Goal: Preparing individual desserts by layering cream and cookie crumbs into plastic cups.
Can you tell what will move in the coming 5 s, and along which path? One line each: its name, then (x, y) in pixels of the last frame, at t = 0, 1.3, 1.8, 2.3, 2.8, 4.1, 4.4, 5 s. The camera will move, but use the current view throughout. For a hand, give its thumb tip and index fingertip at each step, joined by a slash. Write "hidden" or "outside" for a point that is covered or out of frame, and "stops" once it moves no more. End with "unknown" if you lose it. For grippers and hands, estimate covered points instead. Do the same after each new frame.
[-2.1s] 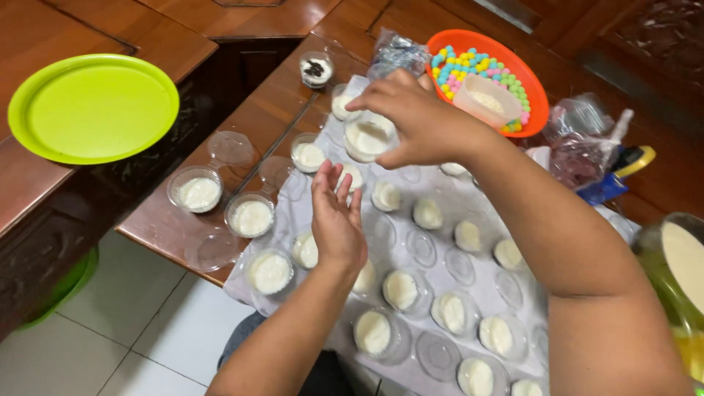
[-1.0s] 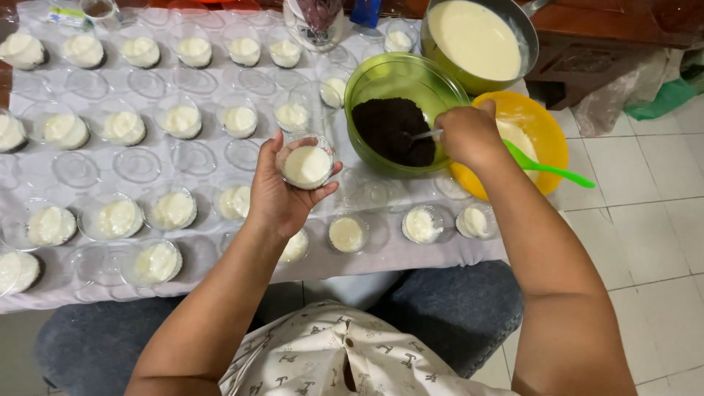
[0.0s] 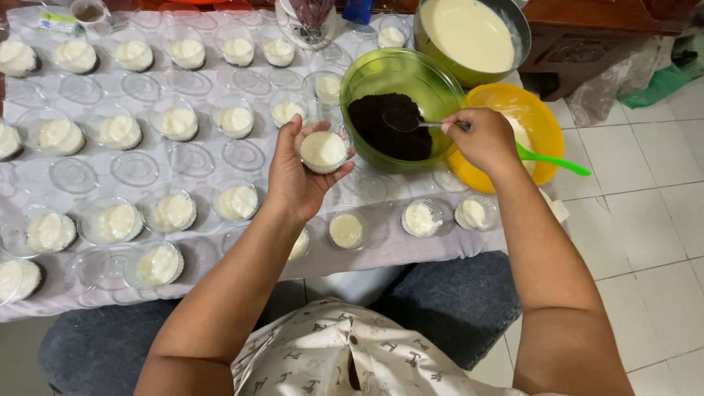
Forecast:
clear plastic dessert cup with hinged lid: (323, 148) (399, 100) (376, 96) (377, 104) (385, 117) (352, 114) (346, 113) (350, 146)
metal spoon: (424, 123) (439, 77) (477, 75) (457, 94) (415, 113) (379, 115) (376, 114) (387, 108)
left hand: (297, 112)/(325, 122) (372, 70)/(399, 79) (348, 66)/(376, 71) (355, 76)/(377, 77) (363, 85)/(388, 89) (337, 121)/(332, 85) (343, 127)/(318, 91) (329, 105)/(371, 122)
right hand: (449, 130)/(447, 124) (480, 85)/(478, 80) (511, 90)/(511, 84) (492, 104)/(492, 92) (453, 109)/(452, 102) (421, 112)/(424, 111) (418, 115)/(425, 118) (435, 78)/(429, 79)

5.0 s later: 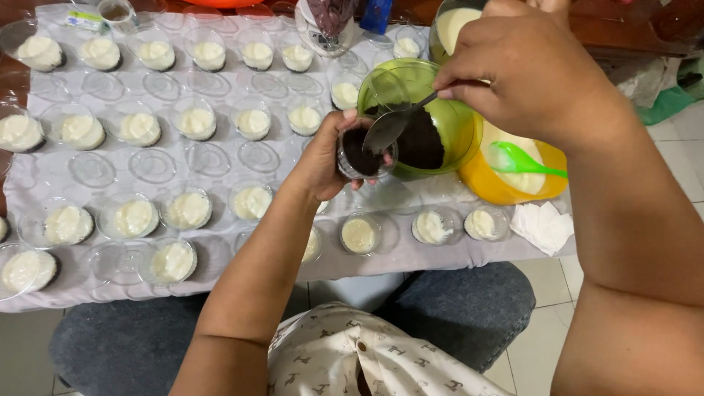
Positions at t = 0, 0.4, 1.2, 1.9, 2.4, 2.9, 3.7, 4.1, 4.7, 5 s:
clear plastic dessert cup with hinged lid: (365, 151) (368, 161) (371, 145) (361, 136) (405, 130) (411, 130) (409, 129) (407, 128) (447, 127) (498, 118)
metal spoon: (407, 113) (396, 134) (406, 110) (431, 146) (440, 148) stops
green plastic spoon: (526, 164) (526, 164) (526, 164) (526, 164) (517, 162) (494, 153) (494, 152) (500, 153) (547, 143) (592, 142)
left hand: (347, 110)/(385, 128) (356, 123)/(387, 149) (347, 116)/(377, 119) (335, 111)/(369, 107) (382, 105)/(412, 106) (390, 105)/(418, 107) (389, 104)/(416, 107) (388, 103)/(415, 106) (438, 94)/(453, 98) (487, 87)/(506, 95)
right hand: (450, 86)/(445, 87) (439, 102)/(430, 106) (453, 80)/(449, 79) (469, 148)/(463, 143) (556, 166)/(545, 167) (516, 158)/(507, 158) (518, 161)/(508, 158) (524, 159)/(514, 158) (575, 168)/(569, 162) (624, 169)/(620, 164)

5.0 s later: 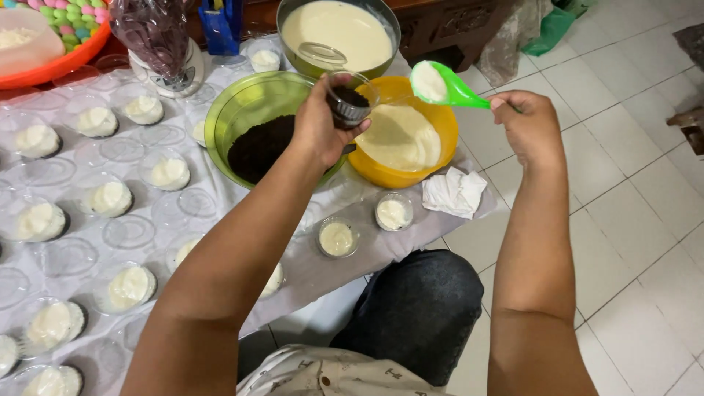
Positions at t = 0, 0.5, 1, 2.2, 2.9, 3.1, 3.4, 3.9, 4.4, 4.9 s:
clear plastic dessert cup with hinged lid: (351, 101) (397, 90) (391, 94) (377, 95) (334, 111) (317, 118) (284, 130) (226, 139) (235, 144) (245, 139)
metal spoon: (348, 148) (348, 148) (348, 148) (348, 148) (348, 148) (348, 148) (348, 148) (289, 151) (290, 121) (211, 123)
green plastic spoon: (452, 91) (452, 47) (439, 49) (469, 39) (426, 118) (410, 146) (436, 139) stops
left hand: (324, 75)/(348, 76) (375, 65)/(396, 67) (370, 62)/(396, 70) (356, 64)/(377, 74) (308, 85)/(330, 88) (290, 88)/(308, 95) (254, 107)/(275, 98) (191, 124)/(215, 114) (202, 126)/(226, 119) (208, 124)/(235, 115)
right hand: (495, 106)/(491, 101) (503, 56)/(499, 44) (490, 56)/(487, 43) (516, 74)/(511, 64) (462, 129)/(452, 125) (447, 142)/(439, 139) (366, 119)/(360, 113) (333, 130)/(331, 136) (349, 115)/(347, 110) (300, 106)/(302, 105)

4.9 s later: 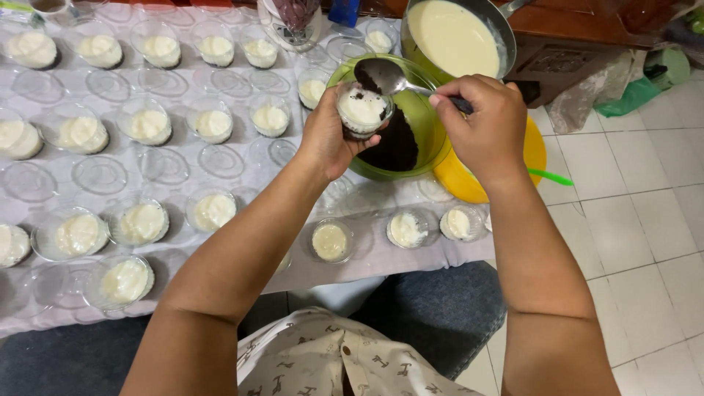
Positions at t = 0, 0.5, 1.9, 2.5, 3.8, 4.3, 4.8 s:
clear plastic dessert cup with hinged lid: (363, 110) (356, 106) (334, 108) (360, 111) (262, 107) (70, 98) outside
metal spoon: (409, 87) (402, 90) (386, 144) (403, 94) (413, 135) stops
left hand: (339, 84)/(361, 85) (339, 78)/(358, 90) (313, 79)/(334, 83) (341, 82)/(357, 92) (240, 74)/(268, 85) (11, 66)/(77, 76) outside
right hand: (441, 99)/(443, 98) (433, 106)/(432, 106) (407, 145)/(408, 145) (433, 109)/(432, 106) (302, 102)/(300, 89) (114, 85)/(115, 72) outside

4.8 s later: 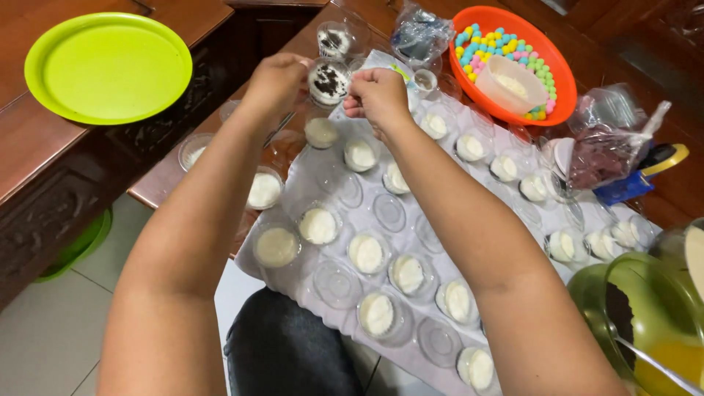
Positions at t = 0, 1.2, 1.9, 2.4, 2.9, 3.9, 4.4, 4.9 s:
clear plastic dessert cup with hinged lid: (328, 82) (304, 80) (301, 81) (301, 81) (301, 81) hidden hidden hidden
clear plastic dessert cup with hinged lid: (196, 154) hidden (229, 154) (231, 138) (392, 215) (479, 310) (474, 308) (565, 296)
metal spoon: (649, 361) (649, 361) (649, 361) (649, 361) (649, 361) (576, 317) (589, 325) (684, 348)
left hand: (306, 65)/(315, 69) (276, 73)/(274, 71) (210, 126)/(213, 118) (190, 130)/(194, 133) (395, 194)/(407, 195) (531, 301)/(534, 318) (520, 295)/(526, 313) (608, 280)/(613, 296)
right hand: (354, 88)/(351, 82) (335, 77)/(329, 80) (267, 136)/(282, 145) (249, 133)/(255, 142) (441, 217)/(447, 229) (605, 334)/(593, 326) (634, 357)/(625, 346) outside

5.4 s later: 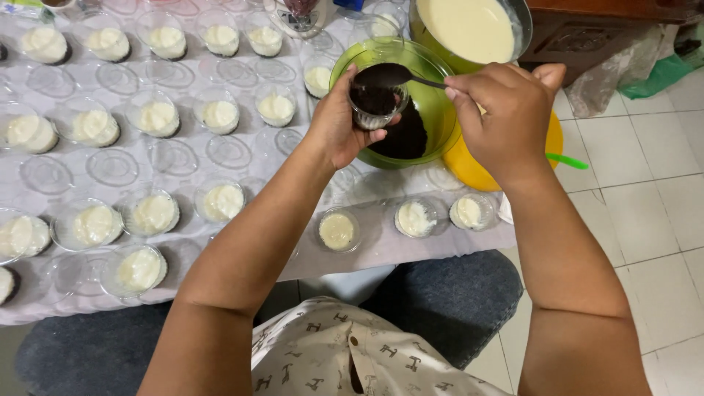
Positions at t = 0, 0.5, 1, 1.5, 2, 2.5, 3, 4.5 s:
clear plastic dessert cup with hinged lid: (375, 103) (381, 117) (379, 145) (369, 109) (349, 105) (346, 150) (347, 160) (343, 110)
metal spoon: (412, 78) (409, 110) (408, 121) (400, 110) (378, 112) (380, 123) (366, 138) (401, 133)
green plastic spoon: (565, 160) (565, 160) (565, 160) (565, 160) (565, 160) (565, 160) (565, 160) (489, 146)
left hand: (350, 67)/(379, 76) (361, 77)/(389, 93) (378, 105)/(394, 126) (330, 89)/(362, 73) (305, 105)/(329, 75) (349, 114)/(360, 135) (357, 127)/(367, 160) (326, 76)/(357, 90)
right hand: (455, 83)/(447, 87) (447, 109)/(444, 106) (447, 92)/(447, 104) (441, 100)/(437, 98) (419, 115)/(419, 113) (424, 95)/(425, 97) (398, 110)/(401, 113) (530, 150)/(529, 156)

